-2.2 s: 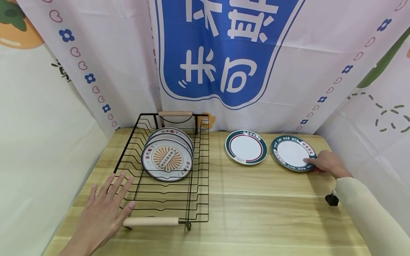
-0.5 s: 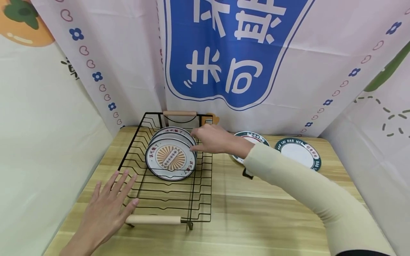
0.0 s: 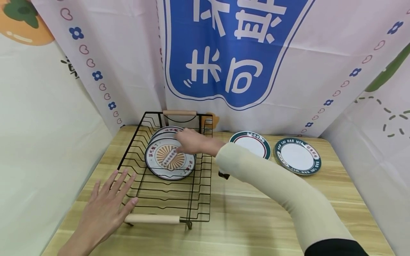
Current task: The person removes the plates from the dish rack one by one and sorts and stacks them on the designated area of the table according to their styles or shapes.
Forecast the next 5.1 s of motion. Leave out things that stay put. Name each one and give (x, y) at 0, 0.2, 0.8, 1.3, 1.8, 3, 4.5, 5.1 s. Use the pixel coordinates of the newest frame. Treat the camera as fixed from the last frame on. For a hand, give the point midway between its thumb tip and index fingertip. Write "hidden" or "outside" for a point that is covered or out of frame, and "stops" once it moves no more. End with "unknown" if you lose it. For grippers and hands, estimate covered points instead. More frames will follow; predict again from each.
white plate with orange sunburst: (170, 159) (169, 159) (171, 155) (178, 137) (203, 132) (254, 171) (242, 191) (241, 192)
right hand: (170, 146) (169, 145) (172, 145) (183, 131) (211, 127) (264, 169) (251, 190) (252, 190)

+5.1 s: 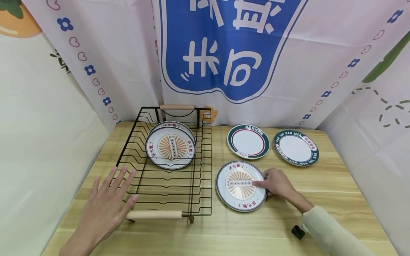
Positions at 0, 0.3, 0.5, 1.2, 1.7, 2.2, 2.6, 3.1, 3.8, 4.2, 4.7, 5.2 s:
white plate with orange sunburst: (170, 148) (170, 148) (170, 148) (170, 148) (170, 148) (170, 148) (172, 149) (172, 149) (174, 140) (180, 131) (202, 128) (232, 134)
right hand: (252, 184) (252, 182) (254, 180) (239, 154) (197, 135) (174, 136) (171, 138) (171, 138) (174, 132) (183, 123) (207, 123) (238, 131)

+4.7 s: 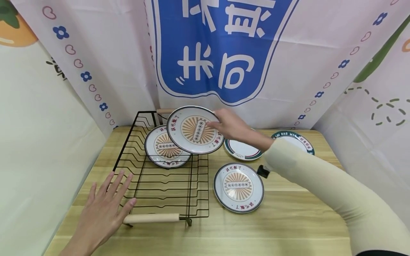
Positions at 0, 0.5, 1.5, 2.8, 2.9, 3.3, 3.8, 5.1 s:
white plate with orange sunburst: (195, 129) (225, 135) (253, 173) (237, 186) stops
right hand: (202, 126) (232, 132) (257, 165) (250, 185) (250, 186) (250, 180) (232, 149) (169, 134)

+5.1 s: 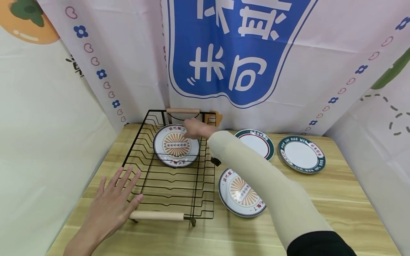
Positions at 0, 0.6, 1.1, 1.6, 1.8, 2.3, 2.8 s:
white plate with orange sunburst: (177, 145) (177, 144) (179, 138) (191, 127) (200, 126) (243, 139) (261, 168)
right hand: (178, 133) (178, 130) (185, 131) (200, 121) (210, 122) (256, 137) (273, 162)

